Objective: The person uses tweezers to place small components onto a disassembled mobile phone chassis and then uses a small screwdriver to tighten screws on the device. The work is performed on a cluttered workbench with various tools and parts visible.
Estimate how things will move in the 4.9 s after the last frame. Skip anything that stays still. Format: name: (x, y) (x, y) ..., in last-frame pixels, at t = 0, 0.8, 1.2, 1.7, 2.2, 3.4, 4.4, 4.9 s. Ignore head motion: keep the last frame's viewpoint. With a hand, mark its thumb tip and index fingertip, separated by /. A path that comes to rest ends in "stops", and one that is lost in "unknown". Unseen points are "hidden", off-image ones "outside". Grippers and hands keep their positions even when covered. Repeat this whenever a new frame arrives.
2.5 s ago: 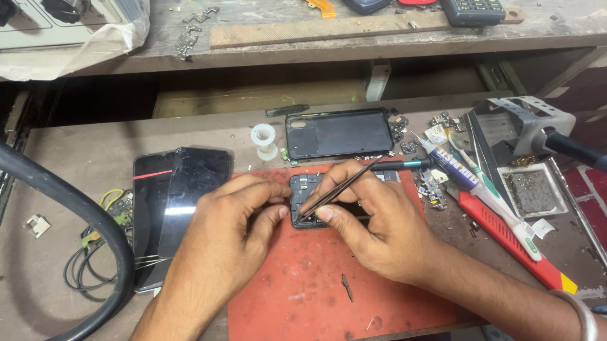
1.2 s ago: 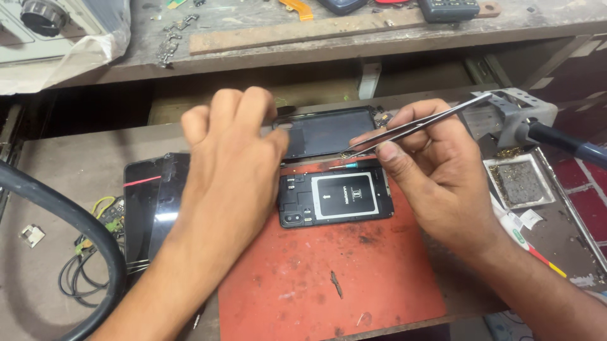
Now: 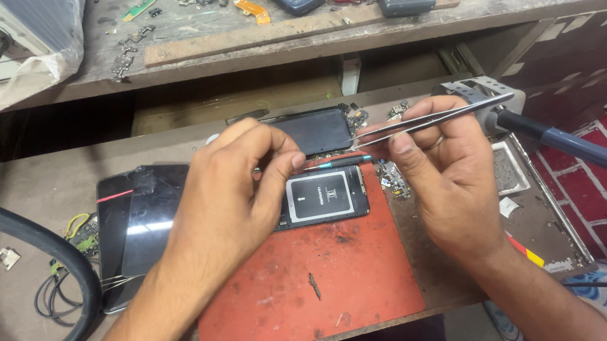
metal tweezers: (432, 118) (414, 144) (416, 145) (414, 147) (410, 146) (315, 141) (373, 101) (408, 100)
left hand: (294, 154)/(286, 160) (318, 177)/(322, 175) (325, 180)/(322, 175) (324, 184)/(321, 178) (323, 187)/(321, 177) (295, 214)/(267, 155) (294, 211)/(289, 178) (293, 213)/(289, 178)
right hand: (400, 138)/(408, 117) (391, 158)/(396, 137) (394, 162)/(396, 138) (388, 164)/(395, 140) (384, 161)/(392, 139) (304, 165)/(307, 153) (349, 128)/(351, 105) (381, 120)/(385, 99)

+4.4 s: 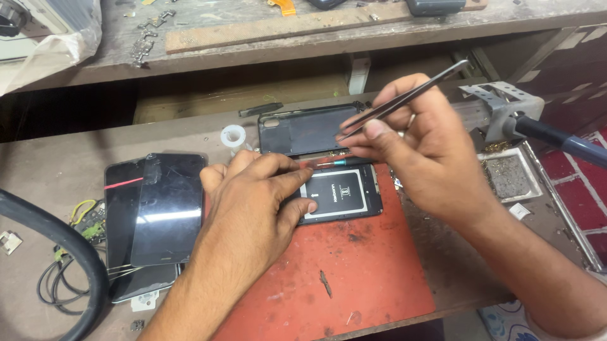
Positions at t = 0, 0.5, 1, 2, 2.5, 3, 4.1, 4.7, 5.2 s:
metal tweezers: (402, 99) (439, 100) (487, 104) (483, 107) (483, 109) (483, 108) (479, 108) (478, 111) (471, 120)
black phone back cover: (310, 130) (310, 130) (310, 130) (345, 126) (345, 124) (348, 126) (355, 126) (334, 124) (334, 124)
left hand: (314, 206)/(310, 173) (312, 207)/(309, 172) (334, 135)/(341, 137) (333, 155)/(328, 145) (322, 147)/(328, 146) (339, 128)/(352, 128) (339, 130)/(339, 136) (350, 134)/(344, 126) (359, 160)/(346, 158)
right hand: (376, 125)/(379, 103) (409, 119)/(415, 98) (450, 118)/(459, 96) (448, 126)/(456, 100) (449, 126)/(456, 101) (450, 123)/(457, 101) (448, 124)/(455, 101) (450, 122)/(456, 102) (444, 131)/(448, 110)

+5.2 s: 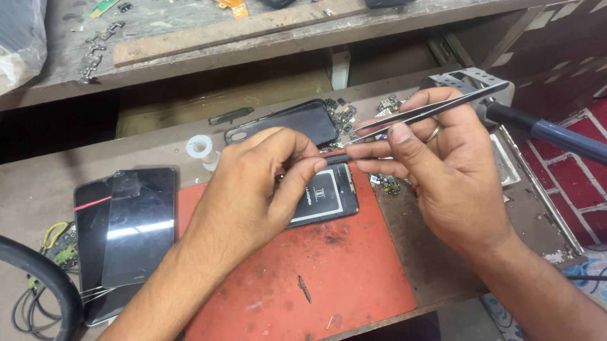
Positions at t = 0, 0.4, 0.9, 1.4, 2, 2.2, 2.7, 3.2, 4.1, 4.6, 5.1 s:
metal tweezers: (427, 112) (419, 126) (424, 137) (422, 139) (425, 135) (425, 131) (412, 119) (430, 115) (424, 131) (416, 135) (416, 136)
left hand: (317, 163)/(305, 162) (328, 170)/(318, 167) (333, 174)/(331, 171) (328, 175)/(332, 169) (328, 176)/(333, 167) (325, 171)/(331, 154) (317, 179)/(324, 159) (335, 208)/(338, 195) (325, 166)/(305, 150) (326, 167)/(287, 137) (327, 171)/(286, 141)
right hand: (400, 126)/(404, 104) (396, 142)/(400, 117) (394, 153)/(403, 129) (390, 157)/(399, 135) (392, 152)/(403, 130) (397, 148)/(404, 128) (388, 140)/(388, 122) (400, 136)/(406, 115) (402, 147)/(404, 124) (395, 150)/(394, 131) (396, 153)/(395, 131)

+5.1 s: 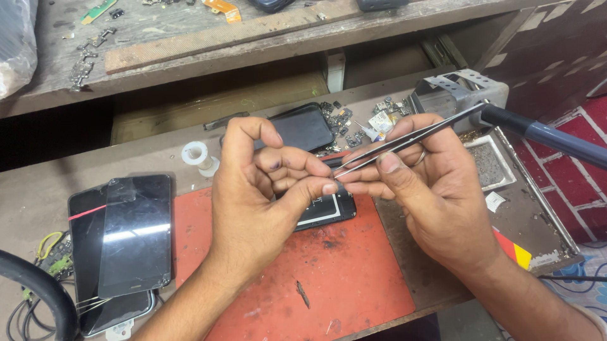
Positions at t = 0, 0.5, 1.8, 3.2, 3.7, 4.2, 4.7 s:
metal tweezers: (410, 139) (410, 139) (409, 129) (380, 134) (379, 135) (380, 135) (389, 133)
left hand: (321, 175)/(280, 146) (318, 174)/(276, 147) (304, 170)/(298, 153) (318, 199)/(325, 171) (320, 200)/(334, 170) (318, 199)/(336, 168) (310, 199)/(335, 170)
right hand: (390, 156)/(389, 134) (390, 155)/(387, 136) (383, 149)/(384, 128) (365, 152)/(366, 133) (365, 153)/(366, 132) (364, 153)/(367, 133) (371, 153)/(372, 134)

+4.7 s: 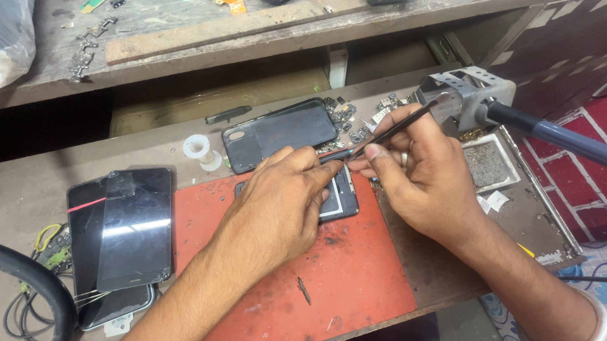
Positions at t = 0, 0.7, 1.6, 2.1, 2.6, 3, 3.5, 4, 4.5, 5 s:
metal tweezers: (395, 129) (388, 132) (406, 120) (437, 118) (442, 114) (434, 114) (427, 115) (421, 117) (409, 114) (403, 114)
left hand: (314, 194)/(339, 166) (316, 196)/(340, 167) (305, 187)/(330, 166) (236, 148)/(248, 153) (238, 155)/(241, 163) (241, 155)/(242, 164) (241, 158)/(240, 157) (233, 165)/(237, 167) (238, 154)/(244, 148) (307, 177)/(299, 168)
right hand: (375, 149)/(377, 130) (373, 149)/(375, 132) (380, 142)/(386, 119) (397, 144)/(404, 116) (401, 139)/(410, 112) (397, 138)/(403, 114) (396, 138)/(400, 116) (397, 138)/(396, 116) (382, 137)/(384, 114) (379, 134)/(383, 107)

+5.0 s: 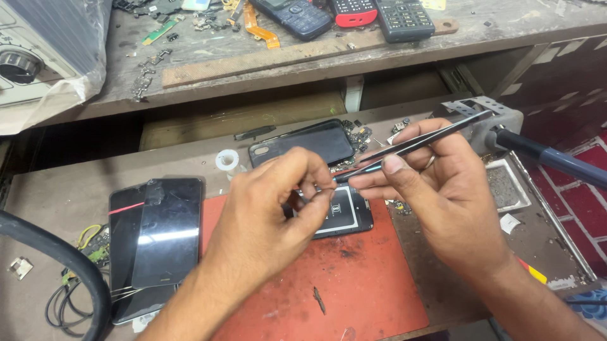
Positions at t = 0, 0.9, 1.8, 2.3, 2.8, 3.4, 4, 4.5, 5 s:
metal tweezers: (414, 144) (424, 163) (424, 167) (425, 166) (440, 178) (439, 187) (445, 175) (420, 164) (419, 169)
left hand: (326, 195)/(319, 187) (330, 192)/(294, 169) (332, 195)/(298, 170) (337, 199)/(300, 159) (316, 186)/(310, 153) (338, 288)/(347, 285) (347, 222)/(348, 218) (331, 190)/(305, 169) (324, 187)/(301, 170)
right hand: (392, 161)/(397, 137) (400, 176)/(404, 155) (401, 183)/(406, 160) (403, 183)/(407, 161) (417, 194)/(418, 172) (415, 207)/(416, 182) (420, 190)/(424, 166) (399, 178)/(398, 158) (395, 182)/(399, 163)

